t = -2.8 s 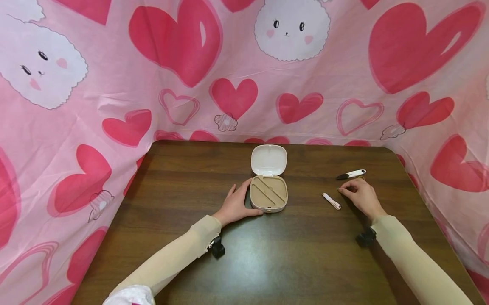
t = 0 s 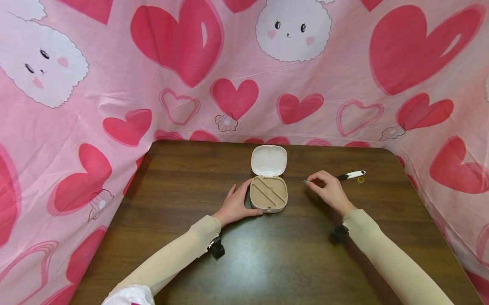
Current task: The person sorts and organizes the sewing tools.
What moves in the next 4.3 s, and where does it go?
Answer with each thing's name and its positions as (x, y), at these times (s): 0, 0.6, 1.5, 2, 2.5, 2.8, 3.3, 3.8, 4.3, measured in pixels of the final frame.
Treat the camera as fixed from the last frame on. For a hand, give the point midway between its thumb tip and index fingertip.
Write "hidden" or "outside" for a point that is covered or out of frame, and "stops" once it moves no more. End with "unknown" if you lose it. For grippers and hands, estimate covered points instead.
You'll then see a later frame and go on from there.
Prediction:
small blue button: (305, 181) (291, 183) (281, 187) stops
right hand: (308, 183) (294, 186) (283, 190) (282, 190) (283, 189) (288, 188) (298, 188) (311, 189) (325, 191)

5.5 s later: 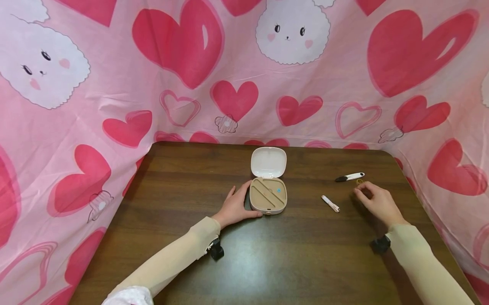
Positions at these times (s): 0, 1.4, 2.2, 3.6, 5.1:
gold thimble ring: (359, 181) (359, 181) (359, 182) (360, 184) (345, 185)
right hand: (359, 192) (362, 182) (362, 183) (362, 185) (349, 188)

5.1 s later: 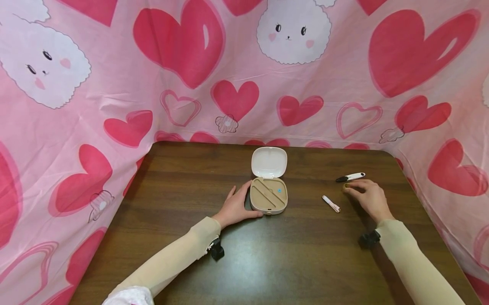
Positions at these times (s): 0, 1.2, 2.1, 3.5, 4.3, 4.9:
gold thimble ring: (345, 186) (330, 184) (321, 185) (298, 189) (284, 190) (273, 193)
right hand: (349, 189) (332, 186) (323, 186) (300, 191) (285, 192) (275, 196)

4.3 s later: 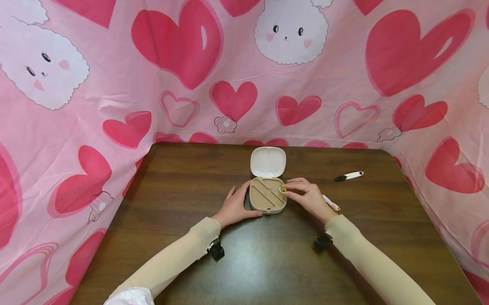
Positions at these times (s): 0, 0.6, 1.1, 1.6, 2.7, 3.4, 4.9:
gold thimble ring: (283, 190) (272, 192) (265, 195) (262, 200) stops
right hand: (284, 192) (274, 195) (266, 198) (264, 203) (264, 205) (268, 201) (308, 195)

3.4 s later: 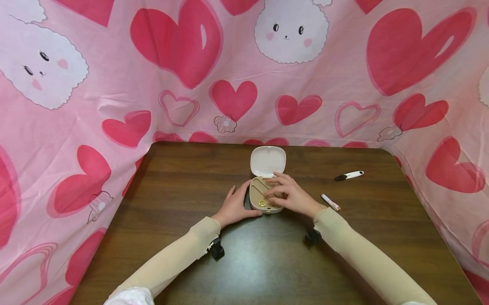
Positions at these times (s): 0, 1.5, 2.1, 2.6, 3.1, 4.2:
right hand: (268, 201) (309, 195) (326, 198) (335, 202) (337, 204) (339, 210)

